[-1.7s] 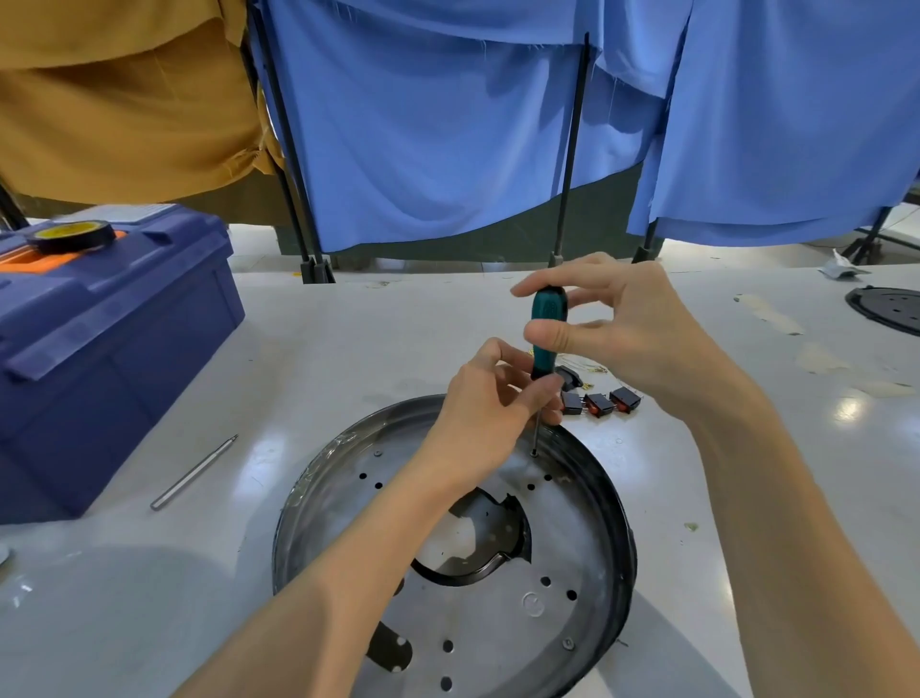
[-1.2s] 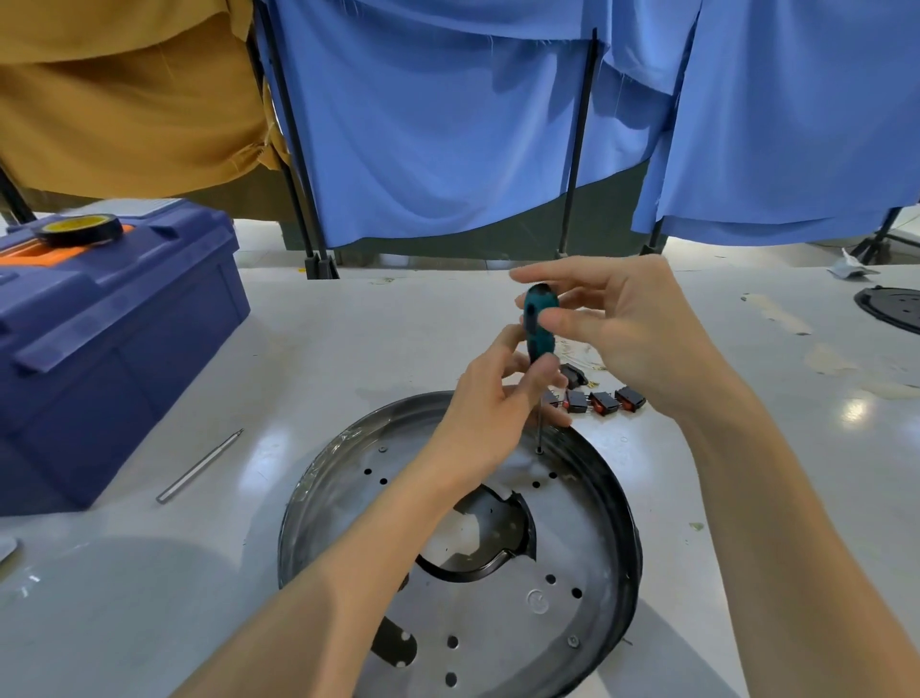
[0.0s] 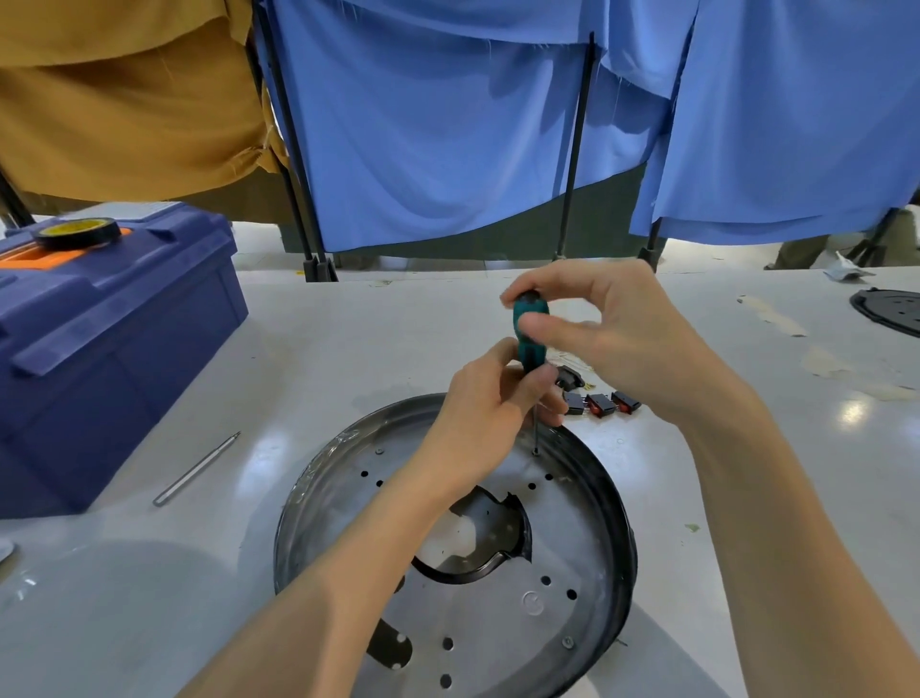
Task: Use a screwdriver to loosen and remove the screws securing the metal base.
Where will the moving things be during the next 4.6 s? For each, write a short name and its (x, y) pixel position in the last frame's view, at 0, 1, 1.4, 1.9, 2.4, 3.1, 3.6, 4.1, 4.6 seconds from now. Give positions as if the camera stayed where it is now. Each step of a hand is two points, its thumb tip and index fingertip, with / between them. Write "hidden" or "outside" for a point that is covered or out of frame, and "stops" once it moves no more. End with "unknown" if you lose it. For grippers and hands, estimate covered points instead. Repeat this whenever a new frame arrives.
right hand: (519, 321)/(503, 299) (545, 318)/(516, 290) (544, 312)/(520, 291) (530, 316)/(515, 277) (532, 325)/(517, 291) (529, 314)/(516, 292) (529, 320)/(515, 281) (540, 316)/(519, 294) (531, 314)/(514, 275)

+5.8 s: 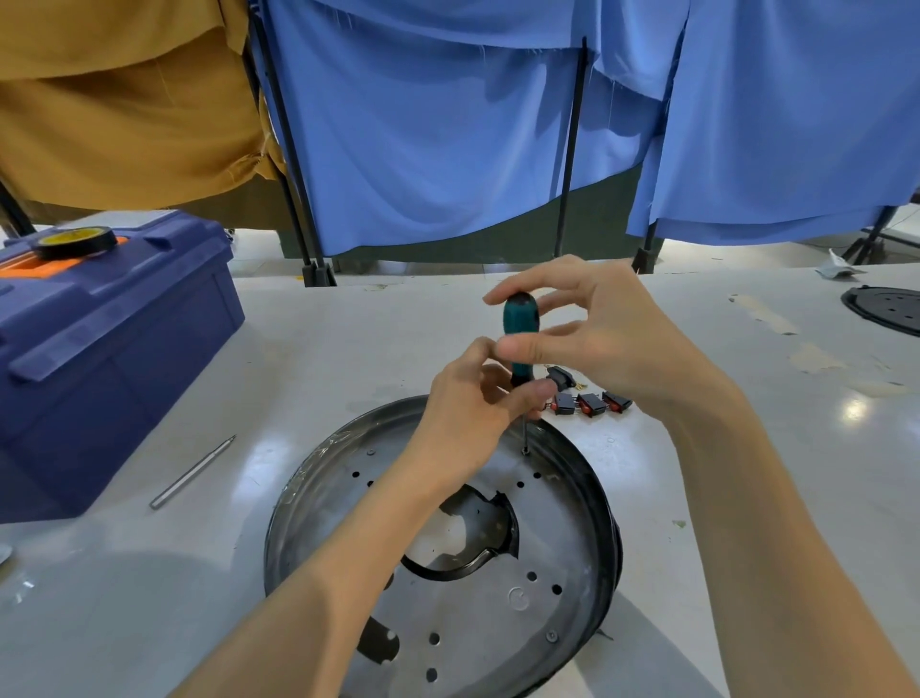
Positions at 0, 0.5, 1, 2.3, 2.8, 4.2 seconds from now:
left hand: (549, 374)/(528, 361) (529, 379)/(543, 370) (543, 375)/(525, 364) (541, 379)/(536, 370) (533, 384)/(544, 366) (533, 380)/(549, 379)
right hand: (493, 335)/(488, 299) (533, 312)/(510, 280) (502, 327)/(488, 289) (511, 329)/(498, 300) (532, 319)/(503, 283) (534, 325)/(507, 296)

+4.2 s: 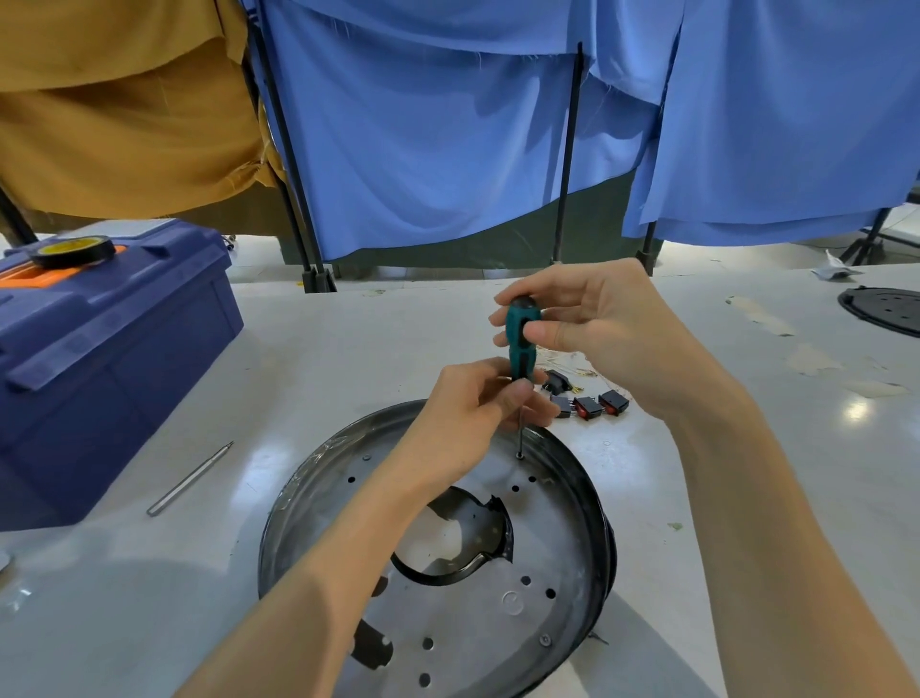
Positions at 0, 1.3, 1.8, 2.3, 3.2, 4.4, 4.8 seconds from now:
teal-handled screwdriver: (522, 364) (522, 365) (568, 318) (607, 436) (610, 442) (607, 412) (648, 454)
long silver screw: (520, 456) (520, 456) (520, 456) hidden hidden (512, 382) (569, 439)
left hand: (527, 384)/(542, 383) (518, 380)/(541, 380) (525, 408)/(521, 395) (513, 446)/(520, 443) (494, 448)/(523, 433) (501, 376)/(502, 374) (509, 454)/(503, 442)
right hand: (525, 329)/(499, 301) (539, 330)/(499, 311) (566, 258)/(540, 239) (524, 413)/(519, 423) (527, 414)/(533, 434) (511, 389)/(528, 399) (576, 453)/(602, 441)

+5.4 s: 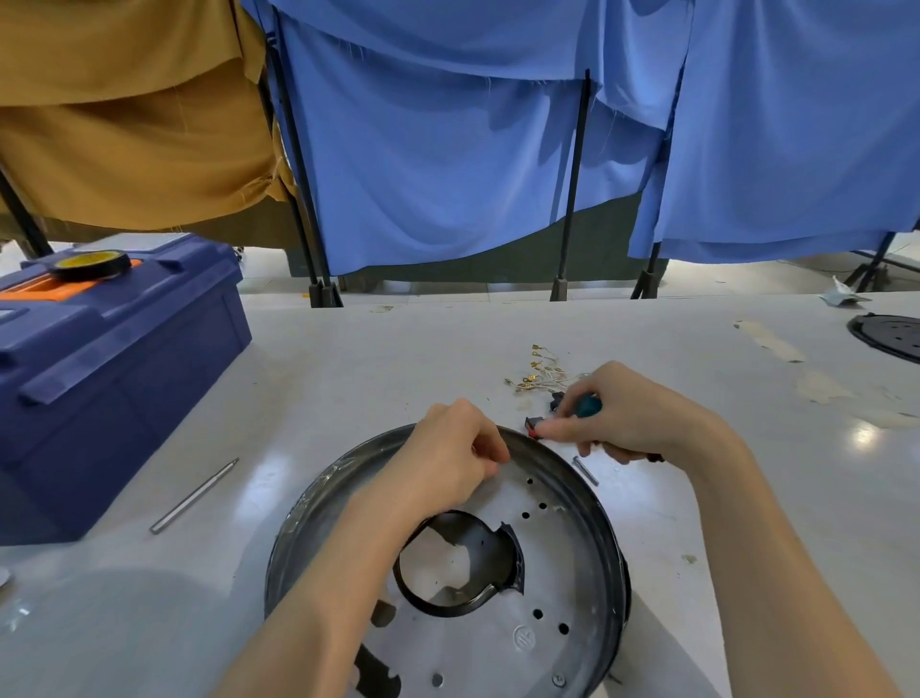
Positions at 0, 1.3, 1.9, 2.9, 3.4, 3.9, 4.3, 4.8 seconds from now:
teal-handled screwdriver: (644, 450) (615, 407) (582, 407) (583, 346) (552, 378) (535, 385) (519, 379) (502, 368)
round perforated metal base: (447, 583) (463, 562) (430, 560) (504, 569) (506, 569) (506, 570) (505, 570) (498, 567)
left hand: (489, 461)/(505, 456) (419, 434)/(430, 410) (464, 468)/(477, 399) (490, 469)/(477, 404) (488, 461)/(475, 399) (489, 462)/(474, 397) (492, 453)/(488, 377) (505, 371)/(506, 363)
right hand: (529, 430)/(561, 439) (563, 447)/(586, 441) (533, 442)/(560, 440) (624, 278)/(587, 315) (563, 318)/(560, 357) (539, 323)/(545, 360) (505, 326)/(526, 352) (493, 329)/(502, 309)

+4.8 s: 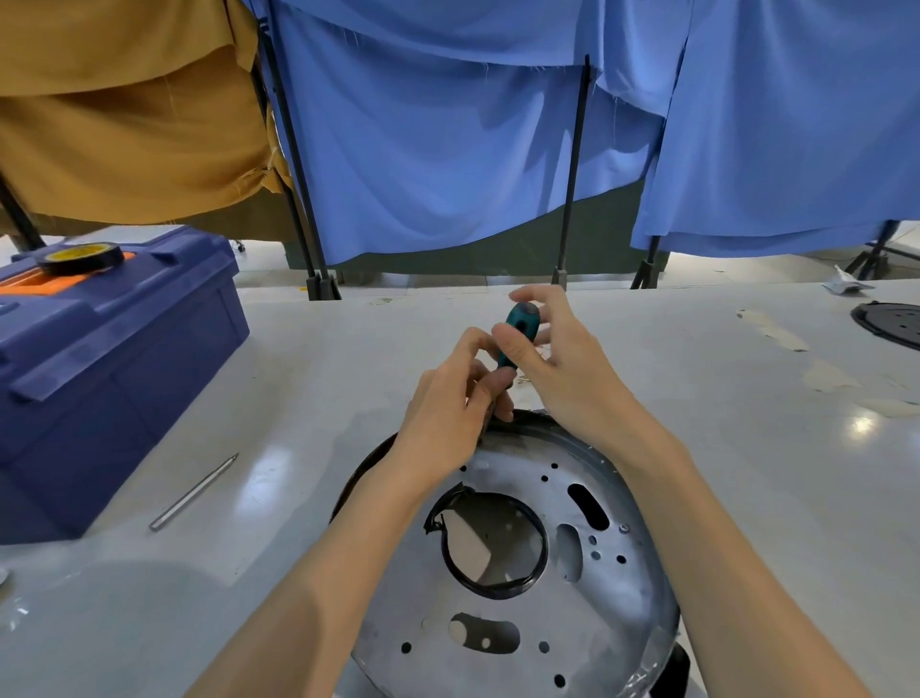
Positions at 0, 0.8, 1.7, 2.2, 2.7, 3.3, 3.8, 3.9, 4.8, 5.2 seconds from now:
teal-handled screwdriver: (506, 360) (490, 358) (495, 360) (496, 361) (494, 361) (489, 370) (489, 370) (494, 363) (491, 368) (491, 373)
left hand: (510, 363)/(510, 355) (503, 366)/(488, 372) (494, 370)/(507, 361) (488, 371)/(505, 371) (496, 369)/(504, 371) (505, 377)/(491, 367) (501, 371)/(502, 361) (491, 366)/(509, 366) (497, 374)/(496, 373) (509, 379)/(494, 367)
right hand: (497, 320)/(505, 300) (487, 331)/(487, 297) (496, 336)/(475, 283) (505, 332)/(477, 290) (500, 335)/(473, 291) (468, 336)/(466, 288) (471, 337)/(473, 283) (497, 333)/(488, 272) (478, 334)/(471, 282) (470, 337)/(469, 297)

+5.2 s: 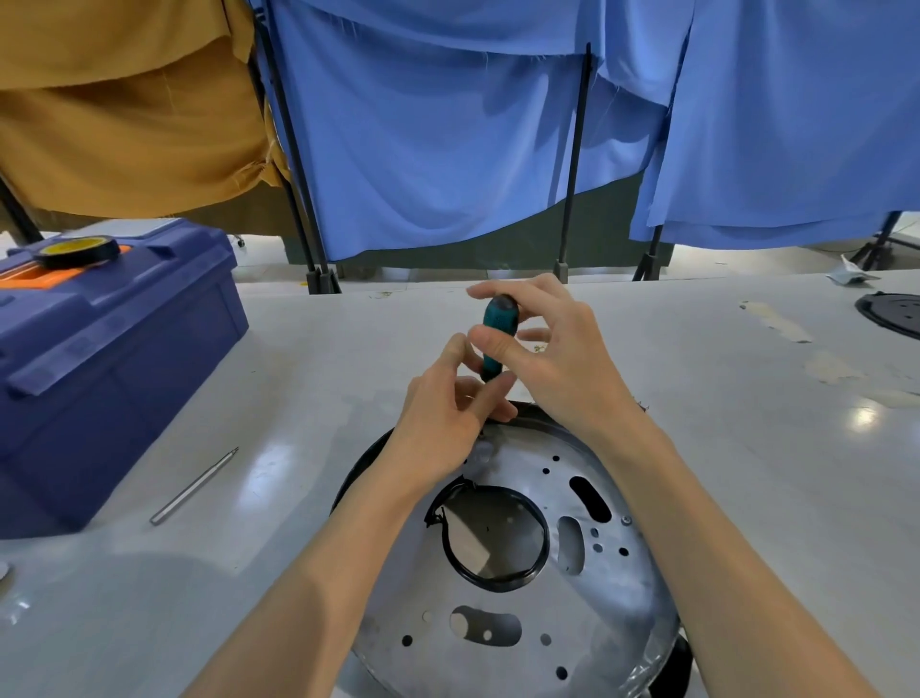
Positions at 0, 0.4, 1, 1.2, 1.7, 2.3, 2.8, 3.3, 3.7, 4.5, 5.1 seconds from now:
left hand: (509, 371)/(494, 359) (501, 366)/(500, 361) (508, 369)/(493, 366) (495, 361)/(508, 361) (498, 362)/(508, 362) (506, 368)/(500, 361) (508, 367)/(497, 366) (509, 369)/(507, 335) (508, 369)/(498, 353) (505, 366)/(504, 346) (494, 364)/(507, 363)
right hand: (470, 328)/(469, 287) (485, 325)/(468, 283) (476, 330)/(469, 271) (516, 326)/(487, 273) (503, 329)/(476, 272) (479, 329)/(468, 287) (480, 318)/(475, 277) (468, 328)/(463, 285) (468, 334)/(467, 286) (477, 326)/(482, 266) (501, 327)/(484, 281)

